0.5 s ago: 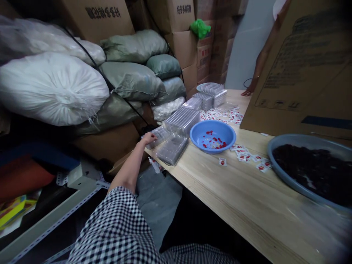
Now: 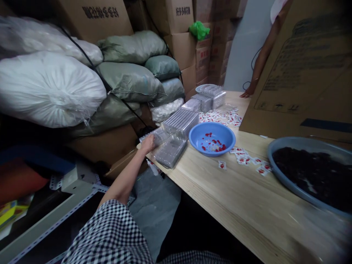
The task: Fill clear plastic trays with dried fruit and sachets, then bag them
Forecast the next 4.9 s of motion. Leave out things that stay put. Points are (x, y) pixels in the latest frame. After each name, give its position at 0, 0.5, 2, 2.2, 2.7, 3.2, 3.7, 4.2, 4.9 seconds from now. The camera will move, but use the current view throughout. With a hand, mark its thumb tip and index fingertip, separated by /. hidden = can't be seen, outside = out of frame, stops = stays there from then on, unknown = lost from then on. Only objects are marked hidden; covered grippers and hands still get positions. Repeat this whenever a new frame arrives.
clear plastic compartment tray: (156, 136) (208, 147) (244, 196) stops
dark dried fruit piece: hidden hidden hidden hidden hidden hidden (328, 186) (263, 193) (260, 192)
left hand: (155, 140)/(156, 140) (193, 141)/(191, 144) (218, 143)/(218, 137) (219, 149)/(224, 145) (218, 145)/(219, 143) (223, 145)/(217, 144) (218, 142)/(213, 142) (262, 200)/(263, 203) (217, 154)/(218, 154)

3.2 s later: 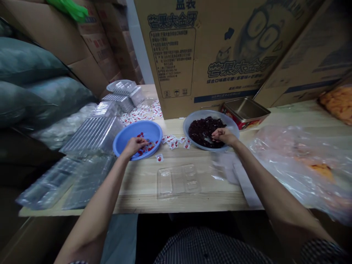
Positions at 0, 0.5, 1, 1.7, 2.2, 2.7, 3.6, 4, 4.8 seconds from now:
dark dried fruit piece: hidden (214, 139) (190, 166) (189, 169) stops
red dried fruit piece: hidden hidden hidden hidden hidden (148, 146) (190, 176) (188, 182) (188, 182)
dark dried fruit piece: hidden hidden hidden hidden hidden (213, 136) (192, 171) (192, 174) (189, 175)
left hand: (150, 144)/(146, 145) (146, 142)/(143, 145) (190, 172)/(192, 173) (152, 154)/(154, 152) (153, 145)/(150, 144) (152, 143)/(149, 143) (184, 172)/(187, 169) (158, 146)/(159, 140) (185, 172)/(186, 170)
right hand: (210, 138)/(213, 136) (209, 138)/(215, 133) (190, 167)/(190, 170) (213, 147)/(207, 143) (212, 144)/(208, 143) (213, 136)/(214, 136) (198, 172)/(193, 173) (195, 185)/(191, 184) (204, 181)/(198, 180)

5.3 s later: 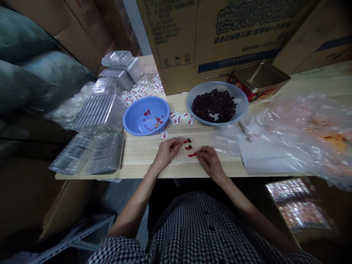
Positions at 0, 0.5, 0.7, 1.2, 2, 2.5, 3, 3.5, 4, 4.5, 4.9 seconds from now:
small white and red sachet: (164, 134) (169, 138) (172, 140) (177, 144) (179, 148) stops
small white and red sachet: hidden hidden hidden hidden hidden (182, 130) (180, 160) stops
left hand: (181, 145)/(184, 145) (165, 137)/(169, 133) (167, 135)/(170, 135) (179, 140)/(179, 137) (187, 130)/(186, 129) (182, 132)/(182, 129) (180, 155)/(183, 150) (172, 150)/(170, 147) (175, 151)/(174, 149) (191, 148)/(188, 147) (197, 143)/(193, 142)
right hand: (199, 156)/(195, 155) (193, 157)/(189, 156) (198, 159)/(192, 156) (187, 161)/(182, 155) (192, 171)/(186, 160) (196, 158)/(191, 152) (187, 167)/(181, 160) outside (331, 142)/(329, 144) unknown

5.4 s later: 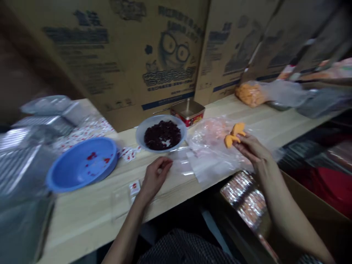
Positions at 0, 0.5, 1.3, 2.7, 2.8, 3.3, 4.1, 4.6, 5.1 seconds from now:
orange dried mango pieces: (234, 135) (138, 190) (119, 209) (116, 210) stops
clear plastic tray lid: hidden hidden hidden hidden hidden outside (108, 198) (132, 198) (134, 194)
left hand: (171, 165)/(171, 163) (128, 190)/(128, 183) (115, 209)/(117, 197) (139, 194)/(136, 178) (126, 193)/(124, 179) (9, 246)/(8, 250) (90, 214)/(95, 213) (112, 211)/(107, 208) (115, 203)/(110, 205)
right hand: (234, 137)/(236, 133) (146, 188)/(143, 180) (118, 201)/(116, 192) (131, 178)/(123, 181) (132, 182)/(127, 180) (140, 189)/(142, 185) (135, 188)/(137, 180) (148, 187)/(150, 176) (147, 182)/(150, 172)

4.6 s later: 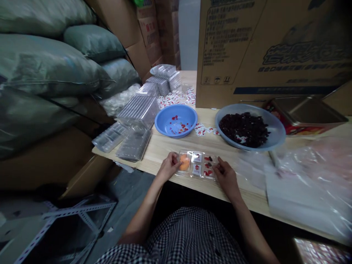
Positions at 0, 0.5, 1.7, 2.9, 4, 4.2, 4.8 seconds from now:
clear plastic compartment tray: (196, 165) (198, 163) (199, 169) (210, 169) (225, 174) (215, 168) (223, 174)
red dried fruit piece: (206, 158) (206, 158) (209, 157) (220, 155) (237, 162) (225, 155) (235, 161)
dark dried fruit piece: (210, 158) (210, 158) (212, 155) (224, 154) (241, 162) (229, 153) (239, 160)
red dried fruit piece: (207, 166) (207, 166) (212, 163) (223, 162) (240, 170) (229, 163) (238, 169)
dark dried fruit piece: (210, 165) (210, 165) (215, 163) (228, 161) (245, 170) (233, 161) (242, 169)
red dried fruit piece: (208, 173) (208, 173) (220, 171) (235, 170) (251, 180) (240, 170) (249, 179)
small white and red sachet: (197, 158) (197, 158) (199, 160) (211, 158) (230, 166) (218, 158) (225, 165)
small white and red sachet: (196, 169) (196, 169) (204, 173) (217, 172) (235, 181) (225, 173) (233, 181)
orange dried mango pieces: (184, 163) (184, 163) (189, 174) (201, 173) (214, 177) (206, 171) (211, 176)
clear plastic tray lid: (196, 164) (198, 162) (200, 168) (211, 169) (226, 174) (216, 167) (224, 173)
small clear plastic bag: hidden hidden (259, 170) (256, 170) (258, 178) (254, 172) (258, 180)
left hand: (182, 162)/(178, 158) (184, 158)/(181, 157) (193, 172)/(191, 165) (204, 170)/(203, 165) (220, 175)/(216, 168) (212, 169)/(208, 163) (217, 175)/(212, 169)
right hand: (214, 166)/(216, 158) (213, 161)/(216, 155) (272, 192)/(269, 192) (267, 186)/(271, 193) (258, 186)/(260, 192) (251, 190)/(252, 187) (249, 184)/(253, 192)

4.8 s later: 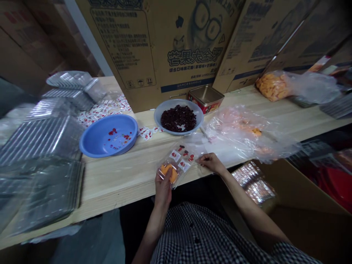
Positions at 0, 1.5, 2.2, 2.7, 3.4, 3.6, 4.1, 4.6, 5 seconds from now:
clear plastic compartment tray: (176, 164) (182, 174) (191, 171) (192, 172) (192, 172) (189, 173) (176, 167) (177, 165) (171, 171)
red dried fruit piece: (180, 149) hidden hidden hidden hidden hidden hidden (175, 155) hidden
dark dried fruit piece: (182, 147) hidden hidden hidden hidden hidden hidden (177, 152) hidden
small white and red sachet: (175, 155) (184, 165) (193, 161) (194, 162) (194, 161) (189, 161) (174, 162) (172, 162) hidden
small white and red sachet: (184, 165) (190, 176) (200, 173) (200, 173) (201, 172) (196, 172) (185, 170) (182, 168) hidden
orange dried mango pieces: (168, 172) (175, 178) (185, 175) (185, 176) (187, 175) (185, 174) (165, 180) (166, 177) (184, 176)
clear plastic tray lid: (176, 164) (182, 173) (191, 171) (192, 171) (192, 171) (189, 172) (176, 167) (177, 164) (171, 170)
small clear plastic bag: (200, 154) (199, 153) (204, 150) (204, 150) (203, 151) (200, 155) (182, 161) (177, 163) (171, 169)
left hand: (171, 169)/(167, 165) (179, 174)/(175, 169) (189, 171)/(185, 167) (189, 175)/(184, 170) (191, 174)/(186, 169) (189, 175)/(184, 169) (166, 188)/(167, 180) (156, 184)/(152, 183) (164, 182)/(160, 167)
right hand: (196, 160)/(201, 164) (195, 166)/(196, 167) (200, 156)/(201, 157) (203, 159)/(203, 159) (202, 157)/(202, 160) (195, 164)/(194, 167) (166, 181)/(168, 185) (171, 205)/(163, 182) (184, 181)/(176, 171)

